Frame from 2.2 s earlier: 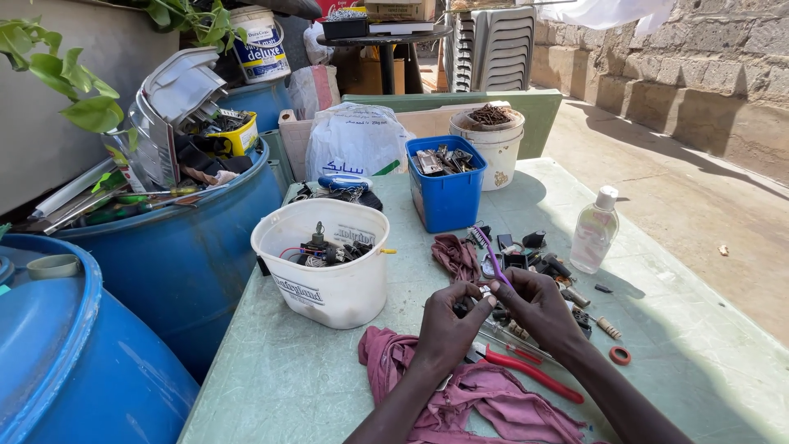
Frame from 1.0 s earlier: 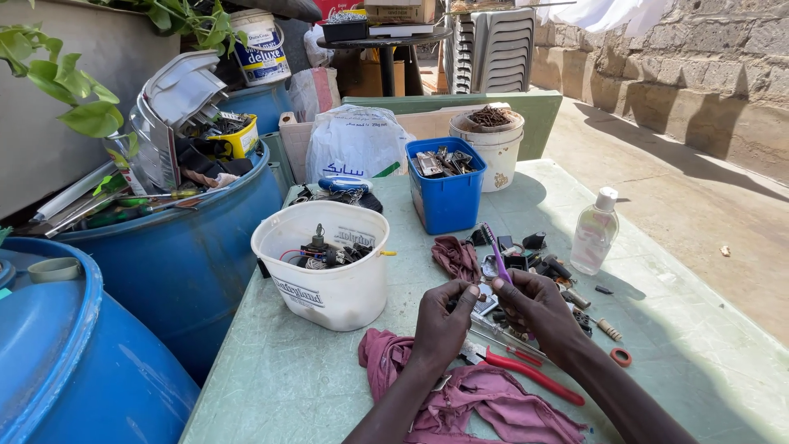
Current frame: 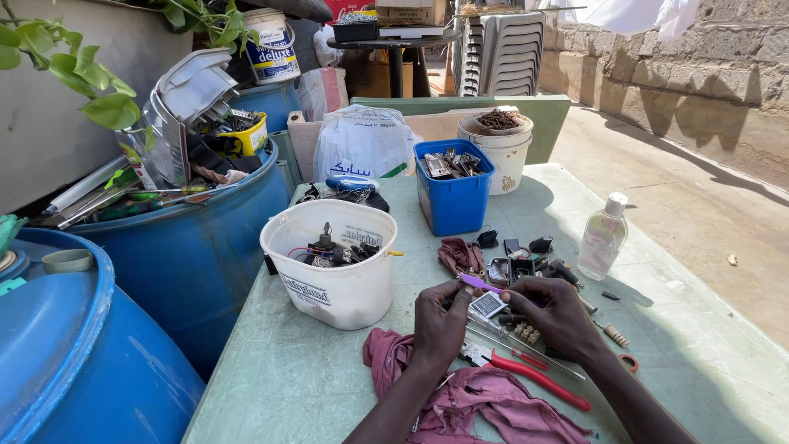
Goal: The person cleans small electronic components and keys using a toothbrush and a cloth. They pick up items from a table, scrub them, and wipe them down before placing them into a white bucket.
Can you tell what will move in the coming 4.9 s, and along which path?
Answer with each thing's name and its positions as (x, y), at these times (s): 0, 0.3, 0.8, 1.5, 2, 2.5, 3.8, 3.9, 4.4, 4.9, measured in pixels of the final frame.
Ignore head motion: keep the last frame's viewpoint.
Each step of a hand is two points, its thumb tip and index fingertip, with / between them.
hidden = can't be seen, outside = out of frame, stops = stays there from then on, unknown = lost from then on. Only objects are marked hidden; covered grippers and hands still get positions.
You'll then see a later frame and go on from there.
purple toothbrush: (488, 287) (491, 287) (489, 288) (503, 280) (485, 291) (508, 272) (502, 276) (500, 280) (490, 287) (526, 270)
small metal electronic component: (470, 287) (467, 277) (477, 293) (461, 276) (469, 291) (481, 290) (492, 296) (489, 297) (476, 288) (472, 287)
left hand: (470, 285)/(485, 288) (465, 282)/(481, 285) (477, 290)/(490, 305) (458, 279)/(475, 293) (466, 289)/(481, 289) (476, 294)/(487, 312) (497, 299)/(495, 287) (496, 296)/(495, 287) (478, 289)/(487, 288) (468, 291)/(475, 293)
right hand: (502, 298)/(497, 302) (504, 296)/(500, 300) (504, 292)/(499, 304) (515, 288)/(515, 301) (502, 298)/(497, 309) (502, 294)/(500, 277) (494, 295)/(485, 306) (494, 298)/(485, 303) (503, 285)/(495, 304) (546, 283)/(543, 277)

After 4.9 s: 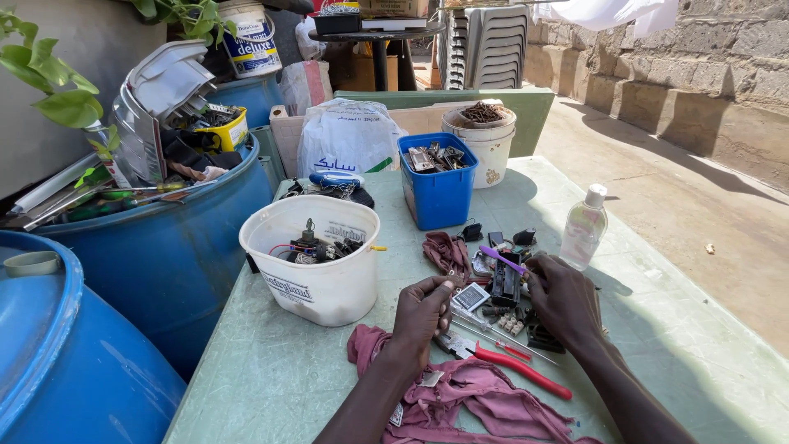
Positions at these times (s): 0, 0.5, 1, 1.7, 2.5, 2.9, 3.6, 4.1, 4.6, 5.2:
purple toothbrush: (509, 263) (481, 298) (491, 310) stops
small metal electronic component: (455, 281) (458, 278) (465, 280) (474, 261) (452, 281) (458, 282) (457, 279) stops
left hand: (451, 285)/(458, 286) (457, 284)/(462, 275) (448, 273)/(469, 280) (443, 288)/(456, 270) (442, 287)/(452, 267) (449, 289)/(458, 272) stops
right hand: (528, 275)/(525, 269) (490, 288)/(491, 278) (476, 276)/(467, 278) (481, 255)/(468, 253) (462, 284)/(457, 270) (461, 281)/(460, 273) stops

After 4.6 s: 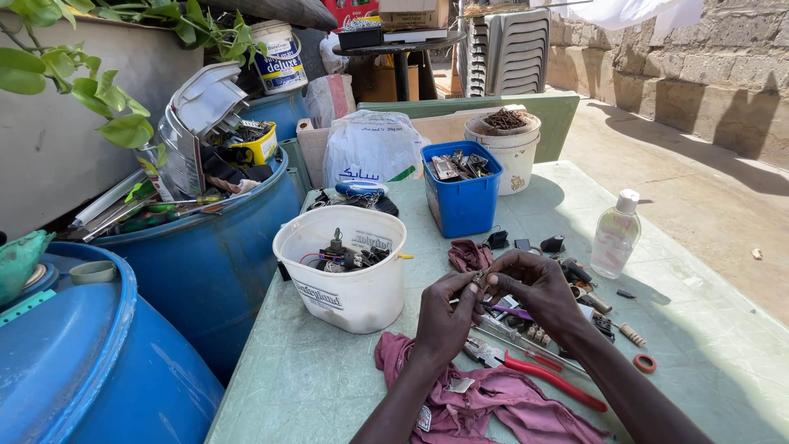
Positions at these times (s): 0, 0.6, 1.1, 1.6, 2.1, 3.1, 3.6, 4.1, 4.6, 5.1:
left hand: (473, 282)/(485, 275) (480, 285)/(484, 275) (479, 285)/(483, 272) (476, 284)/(480, 277) (473, 281)/(477, 278) (472, 278)/(482, 264) (475, 279)/(485, 267) (470, 276)/(477, 259) (474, 279)/(476, 268) (476, 278)/(479, 266)

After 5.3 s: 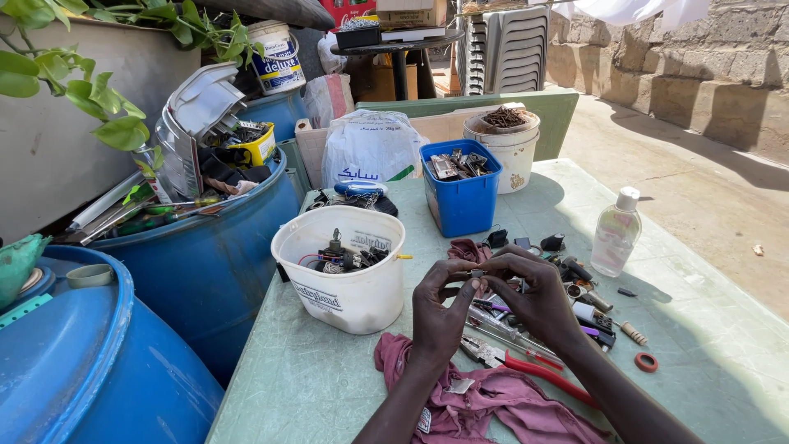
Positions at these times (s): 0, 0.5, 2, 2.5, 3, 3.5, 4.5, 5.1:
purple toothbrush: (512, 312) (512, 312) (512, 312) (512, 312) (512, 312) (512, 312) (505, 308) (539, 242)
left hand: (477, 278)/(479, 265) (472, 277)/(476, 274) (472, 281)/(476, 271) (464, 270)/(470, 260) (442, 273)/(441, 254) (439, 261)/(464, 276) (467, 299)/(471, 274) (502, 313)/(500, 295)
right hand: (481, 275)/(477, 266) (479, 277)/(473, 270) (480, 280)/(474, 263) (490, 279)/(482, 258) (349, 228)/(340, 230) (383, 200)/(370, 164) (495, 313)/(487, 288) (547, 246)/(534, 256)

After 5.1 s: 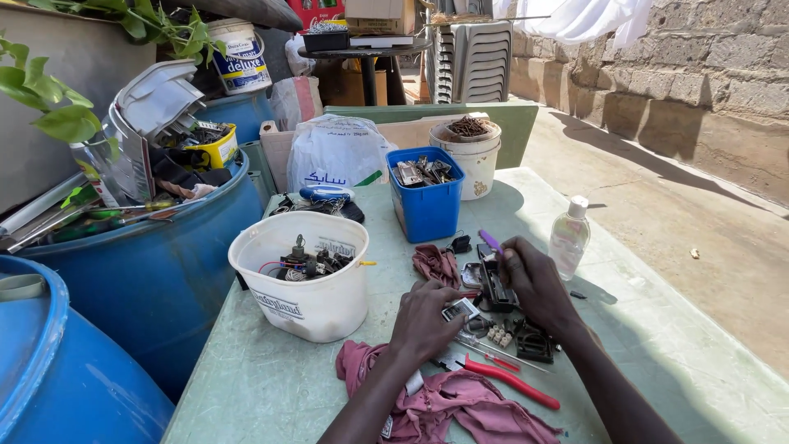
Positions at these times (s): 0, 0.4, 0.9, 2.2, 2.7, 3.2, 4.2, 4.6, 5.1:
purple toothbrush: (498, 248) (530, 251) (451, 319) (477, 345) stops
flat phone battery with white border: (461, 311) (437, 297) (406, 279) (424, 275) (423, 278) (420, 277) (423, 278) stops
long black plastic casing: (496, 285) (496, 285) (496, 285) (458, 307) stops
left hand: (464, 317)/(463, 299) (457, 308)/(455, 309) (404, 265)/(410, 285) (426, 275)/(432, 275) (424, 275)/(433, 284) stops
right hand: (507, 251)/(494, 261) (517, 260)/(513, 267) (447, 324)/(446, 328) (472, 309)/(456, 287) (501, 243)/(491, 236) (514, 228)/(501, 227) (553, 270)/(533, 270) (534, 249)/(523, 256) (513, 283)/(506, 283)

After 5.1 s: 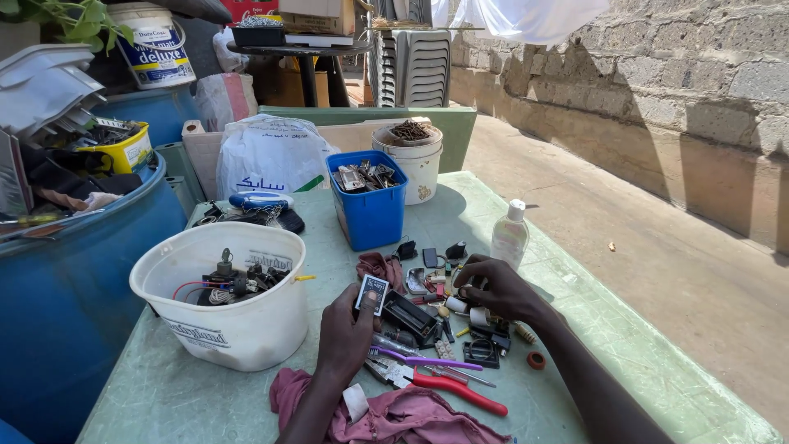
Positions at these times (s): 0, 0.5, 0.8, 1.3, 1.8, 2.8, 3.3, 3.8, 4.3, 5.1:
flat phone battery with white border: (371, 295) (372, 294) (371, 295) (368, 292) (374, 297) (377, 327) (375, 327) (375, 327) (380, 328) hidden
small black plastic cover: (492, 335) (487, 331) (477, 312) (480, 308) (432, 286) (386, 318) (385, 315) (386, 315) (390, 316) hidden
square black plastic battery holder: (481, 354) (481, 354) (481, 354) (481, 354) (481, 354) (469, 345) (487, 325) (488, 328) (482, 338) (463, 273)
left hand: (372, 293)/(381, 295) (372, 292)/(380, 295) (372, 294)/(379, 292) (368, 294)/(371, 286) (371, 291)/(381, 290) (377, 305)/(386, 301) (374, 303)/(382, 301) (375, 303)/(386, 297) (380, 304)/(389, 298) (243, 253)/(255, 232)
right hand: (461, 290)/(454, 290) (484, 343)/(498, 333) (481, 312)/(485, 322) (491, 306)/(482, 313) (444, 293)/(437, 295) (476, 350)/(477, 358) (499, 317)/(486, 327) (505, 320)/(485, 316) (488, 327)/(472, 328) (468, 265)/(456, 267)

